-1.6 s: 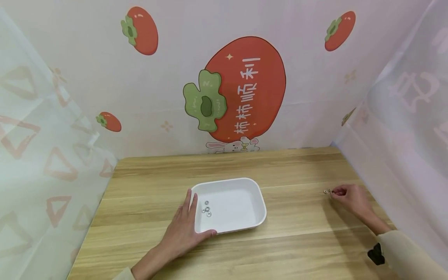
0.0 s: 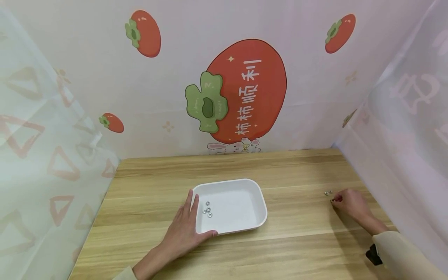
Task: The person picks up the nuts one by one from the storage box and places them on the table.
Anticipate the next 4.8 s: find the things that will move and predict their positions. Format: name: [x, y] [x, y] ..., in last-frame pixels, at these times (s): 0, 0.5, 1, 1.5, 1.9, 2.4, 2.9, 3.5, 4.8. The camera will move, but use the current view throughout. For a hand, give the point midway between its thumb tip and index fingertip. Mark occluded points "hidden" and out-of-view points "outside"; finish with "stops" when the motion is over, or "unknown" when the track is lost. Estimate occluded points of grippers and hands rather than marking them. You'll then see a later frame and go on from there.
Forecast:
right hand: [332, 204] [333, 204] [325, 197] [303, 188] [285, 187] [268, 185] [246, 186] [232, 195] [213, 209]

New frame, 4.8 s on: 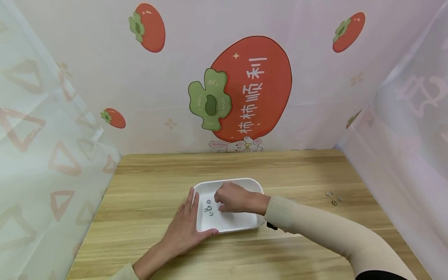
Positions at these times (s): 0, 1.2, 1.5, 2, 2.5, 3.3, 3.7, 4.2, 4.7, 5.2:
silver metal hex nut: [211, 214] [211, 214] [211, 213] [212, 211] [214, 209] [220, 201] [224, 197] [233, 194] [239, 194] [245, 193]
right hand: [214, 208] [211, 217] [210, 217] [211, 213] [214, 211] [218, 205] [221, 200] [230, 198] [236, 197] [241, 196]

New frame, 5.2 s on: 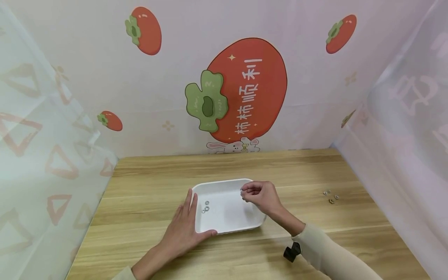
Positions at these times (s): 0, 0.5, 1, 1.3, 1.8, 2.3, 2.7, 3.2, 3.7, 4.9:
silver metal hex nut: [243, 193] [251, 191] [263, 191] [269, 190] [281, 191] [292, 192] [302, 192] [316, 192] [324, 190] [324, 195]
right hand: [238, 195] [247, 192] [259, 192] [266, 192] [277, 194] [290, 194] [299, 194] [314, 193] [322, 192] [322, 199]

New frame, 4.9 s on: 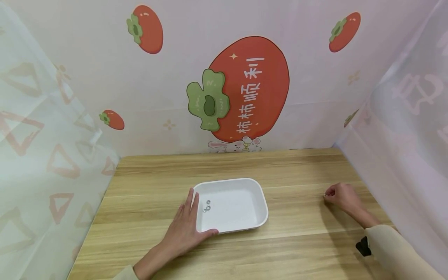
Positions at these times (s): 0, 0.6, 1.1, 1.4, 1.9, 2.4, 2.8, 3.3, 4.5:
right hand: [324, 199] [325, 200] [325, 200] [323, 197] [309, 191] [293, 188] [280, 184] [262, 182] [221, 197]

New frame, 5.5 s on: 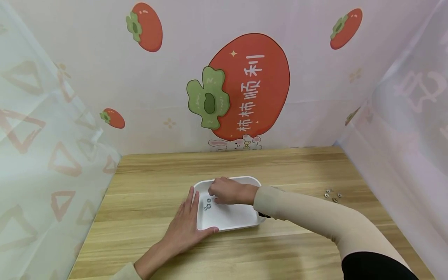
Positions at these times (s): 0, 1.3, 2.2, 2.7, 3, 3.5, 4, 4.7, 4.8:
silver metal hex nut: [209, 200] [208, 200] [212, 194] [219, 190] [224, 188] [231, 185] [238, 183] [250, 184] [252, 184]
right hand: [209, 201] [204, 201] [208, 196] [215, 193] [220, 192] [227, 186] [233, 184] [247, 187] [249, 187]

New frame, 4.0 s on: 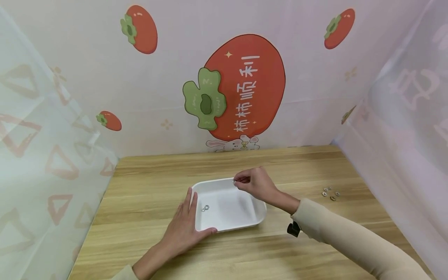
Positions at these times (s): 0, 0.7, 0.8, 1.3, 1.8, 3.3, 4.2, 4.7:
silver metal hex nut: [235, 183] [247, 184] [250, 184] [262, 184] [274, 181] [314, 182] [327, 193] [328, 201]
right hand: [231, 184] [244, 187] [246, 187] [259, 186] [271, 183] [312, 184] [325, 200] [327, 203]

